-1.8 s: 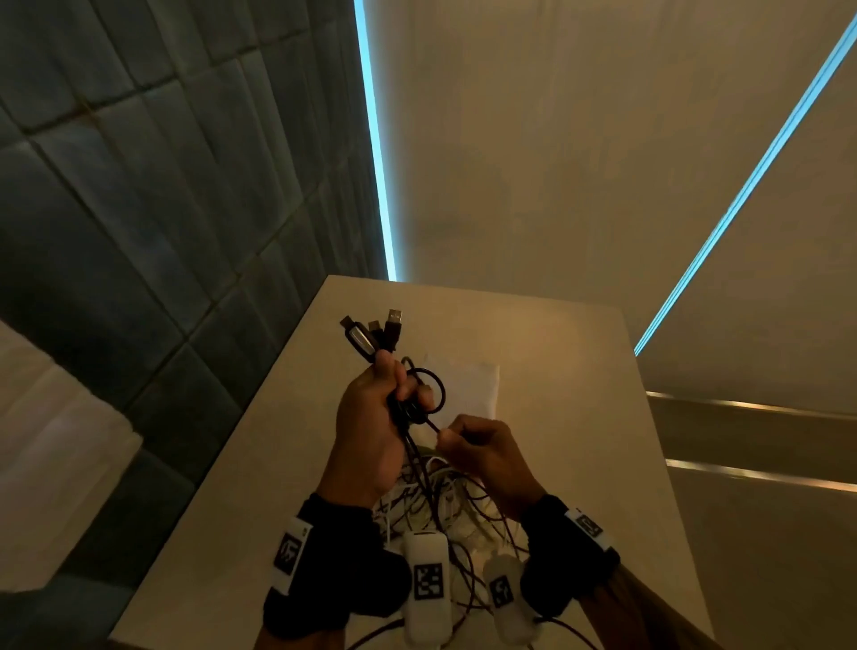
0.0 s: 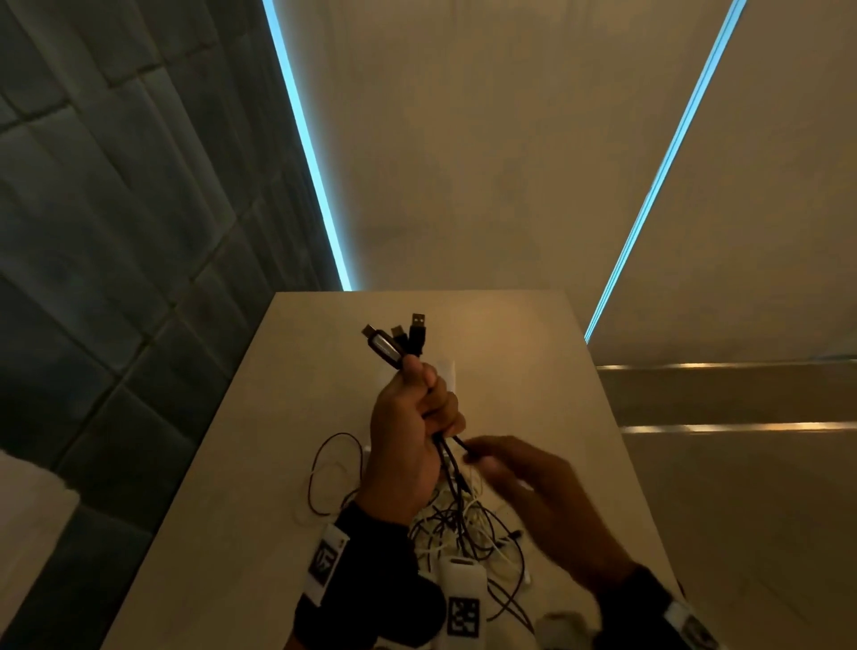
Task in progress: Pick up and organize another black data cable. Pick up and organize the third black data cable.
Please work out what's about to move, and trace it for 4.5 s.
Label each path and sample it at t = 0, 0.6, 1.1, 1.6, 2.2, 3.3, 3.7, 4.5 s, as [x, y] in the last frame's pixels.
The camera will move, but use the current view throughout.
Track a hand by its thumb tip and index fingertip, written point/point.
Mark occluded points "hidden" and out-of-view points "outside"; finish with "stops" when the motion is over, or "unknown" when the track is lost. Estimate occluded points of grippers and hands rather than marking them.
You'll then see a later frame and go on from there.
bundle of black data cables: [428, 409] [412, 406] [386, 413] [349, 433] [338, 450] [394, 409] [395, 407] [334, 424]
thin black data cable: hidden [497, 534] [497, 534] [497, 534] [468, 490] [438, 427] [424, 422] [411, 454]
left hand: [416, 355]/[433, 384] [398, 347]/[415, 377] [338, 322]/[354, 349] [325, 351]/[341, 383] [311, 371]/[331, 403] [416, 399]/[429, 397] [412, 389]/[430, 399] [315, 347]/[329, 375]
right hand: [484, 463]/[468, 453] [566, 525]/[563, 534] [620, 550]/[639, 616] [539, 532]/[562, 552] [475, 487]/[480, 477] [435, 424]/[442, 441] [432, 430]/[429, 452] [461, 474]/[473, 498]

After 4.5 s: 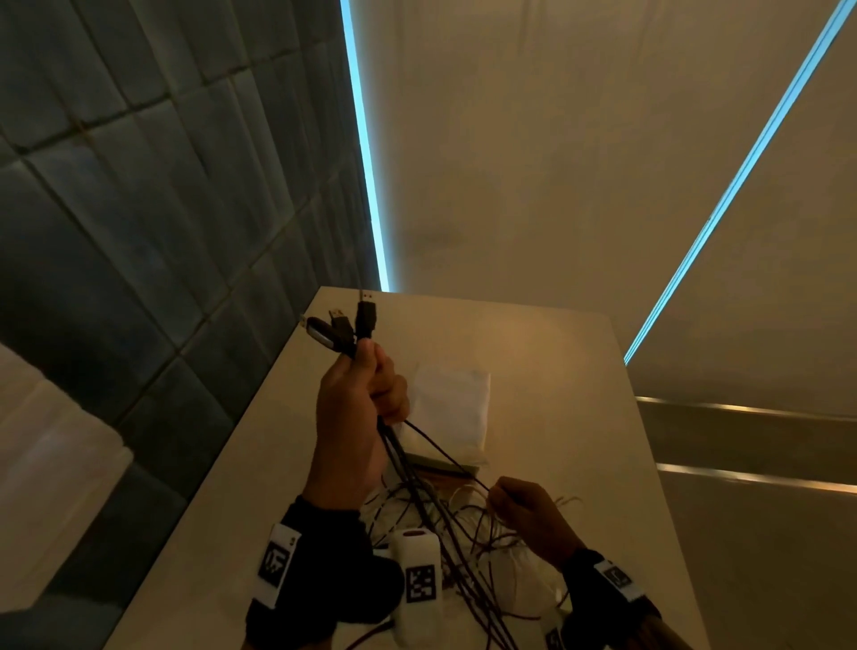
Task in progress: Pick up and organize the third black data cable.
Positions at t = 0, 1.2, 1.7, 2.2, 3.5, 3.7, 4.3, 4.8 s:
bundle of black data cables: [380, 418] [400, 425] [393, 429] [410, 415] [410, 409] [402, 407] [392, 417] [414, 421]
thin black data cable: [449, 458] [434, 425] [438, 454] [439, 405] [436, 402] [437, 410] [425, 404] [446, 405]
left hand: [369, 343]/[381, 371] [387, 355]/[398, 380] [380, 362]/[389, 384] [395, 353]/[408, 377] [395, 348]/[410, 371] [388, 345]/[403, 368] [374, 346]/[382, 372] [403, 367]/[425, 370]
right hand: [489, 486]/[500, 512] [456, 469]/[458, 492] [484, 468]/[481, 486] [445, 442]/[445, 454] [456, 432]/[452, 448] [473, 450]/[471, 473] [485, 481]/[485, 503] [459, 416]/[455, 425]

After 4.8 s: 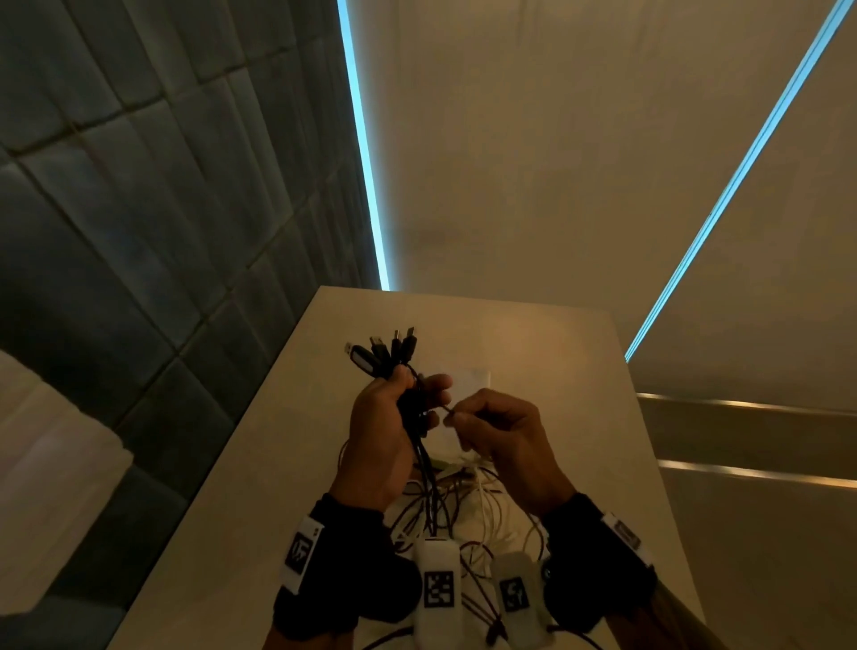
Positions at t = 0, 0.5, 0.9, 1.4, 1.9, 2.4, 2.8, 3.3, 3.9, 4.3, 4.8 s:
bundle of black data cables: [412, 422] [402, 423] [388, 426] [436, 426] [406, 422] [386, 412] [406, 431] [397, 419] [396, 428] [418, 430] [397, 418]
thin black data cable: [443, 406] [433, 410] [419, 408] [460, 409] [435, 402] [423, 393] [451, 399] [438, 400] [440, 400] [450, 413] [427, 402]
left hand: [401, 368]/[423, 370] [386, 353]/[392, 383] [372, 354]/[380, 380] [431, 374]/[455, 385] [386, 353]/[392, 381] [366, 339]/[370, 372] [397, 377]/[413, 384] [377, 349]/[384, 370] [385, 369]/[402, 373] [412, 376]/[432, 378] [381, 353]/[386, 375]
right hand: [457, 416]/[454, 425] [474, 465]/[479, 498] [488, 469]/[491, 493] [471, 427]/[474, 438] [484, 460]/[488, 492] [511, 484]/[511, 507] [468, 415]/[461, 425] [484, 463]/[486, 493] [494, 425]/[488, 436] [450, 435]/[450, 443] [477, 453]/[478, 476]

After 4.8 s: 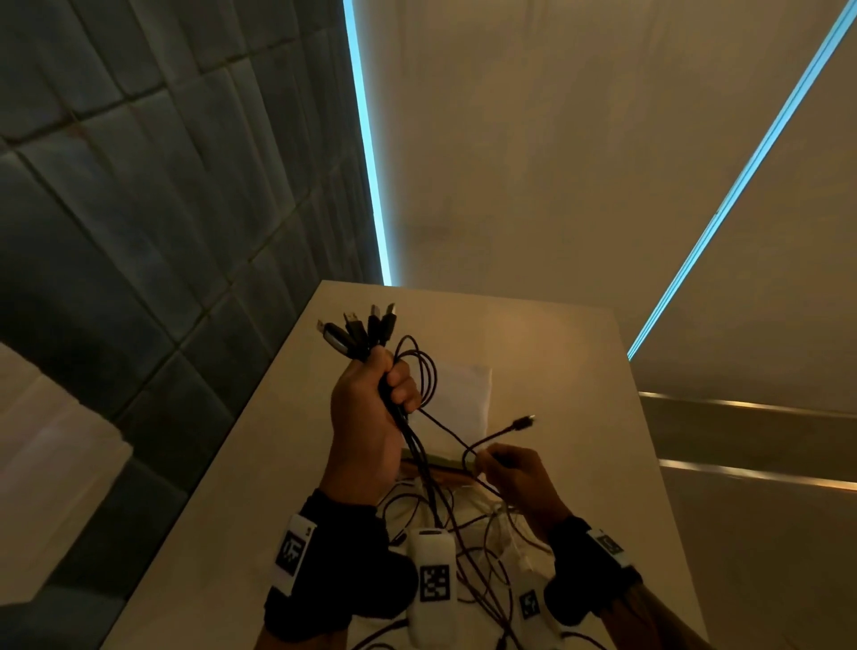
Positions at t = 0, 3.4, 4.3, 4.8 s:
bundle of black data cables: [398, 415] [440, 439] [480, 437] [418, 440]
thin black data cable: [428, 399] [539, 477] [516, 478] hidden
left hand: [382, 349]/[387, 372] [431, 369]/[433, 394] [463, 356]/[485, 379] [389, 342]/[402, 370]
right hand: [478, 451]/[478, 474] [608, 487]/[586, 479] [569, 496]/[543, 475] unknown

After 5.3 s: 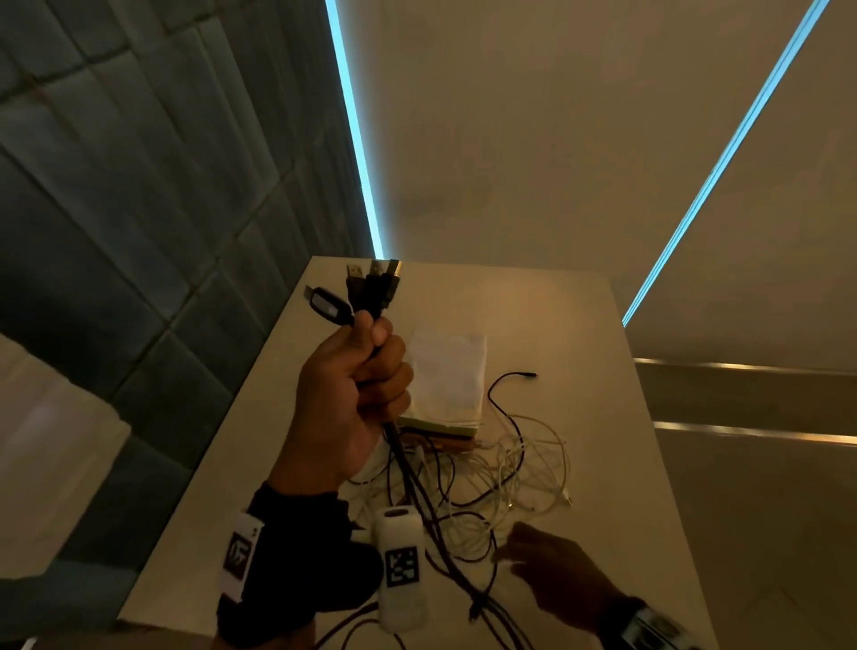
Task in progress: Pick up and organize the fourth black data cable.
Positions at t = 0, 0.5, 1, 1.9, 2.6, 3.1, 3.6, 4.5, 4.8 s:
bundle of black data cables: [386, 418] [382, 421] [411, 387] [368, 402] [379, 396] [356, 406] [380, 400] [360, 398] [362, 398]
black data cable: [516, 462] [474, 461] [437, 396] [439, 419] [416, 422] [408, 442] [422, 336] [405, 408] [417, 374]
left hand: [363, 314]/[377, 344] [372, 345]/[387, 364] [426, 342]/[442, 362] [346, 313]/[364, 343] [357, 311]/[373, 342] [335, 313]/[354, 346] [365, 337]/[382, 361] [341, 317]/[358, 348] [349, 326]/[367, 352]
right hand: [517, 573]/[495, 562] [478, 444]/[474, 456] [458, 403]/[455, 417] [476, 433]/[475, 453] [450, 428]/[454, 449] [451, 451]/[454, 473] [447, 349]/[442, 362] [445, 429]/[451, 445] [466, 382]/[459, 397]

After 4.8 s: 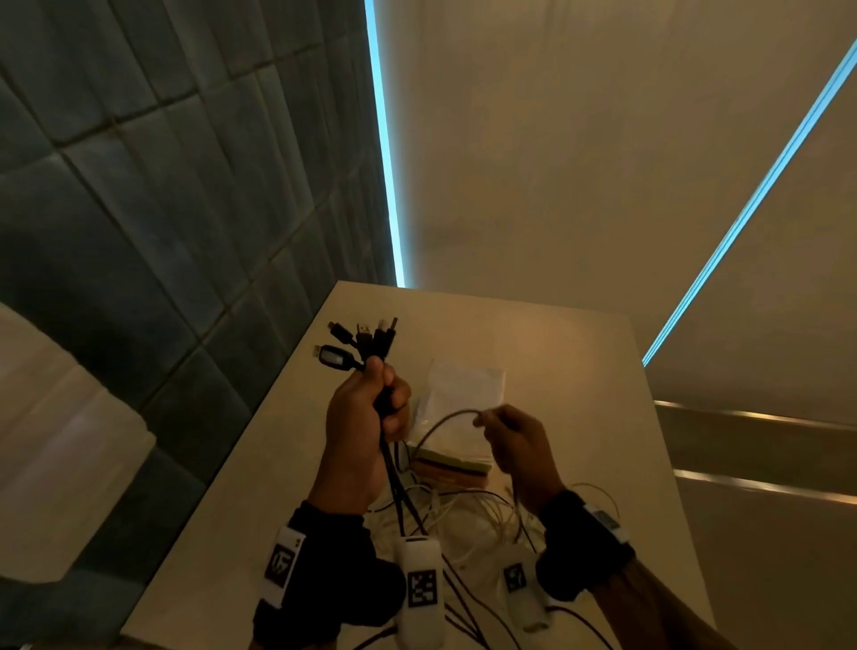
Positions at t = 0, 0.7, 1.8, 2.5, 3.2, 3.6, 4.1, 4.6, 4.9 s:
bundle of black data cables: [383, 429] [417, 418] hidden hidden [461, 418] [541, 431] [441, 414] [452, 427] [449, 432]
black data cable: [449, 417] [443, 412] hidden hidden [569, 498] hidden hidden hidden hidden
left hand: [376, 358]/[391, 385] [398, 342]/[411, 370] unknown
right hand: [483, 418]/[476, 433] [461, 428]/[456, 449] unknown

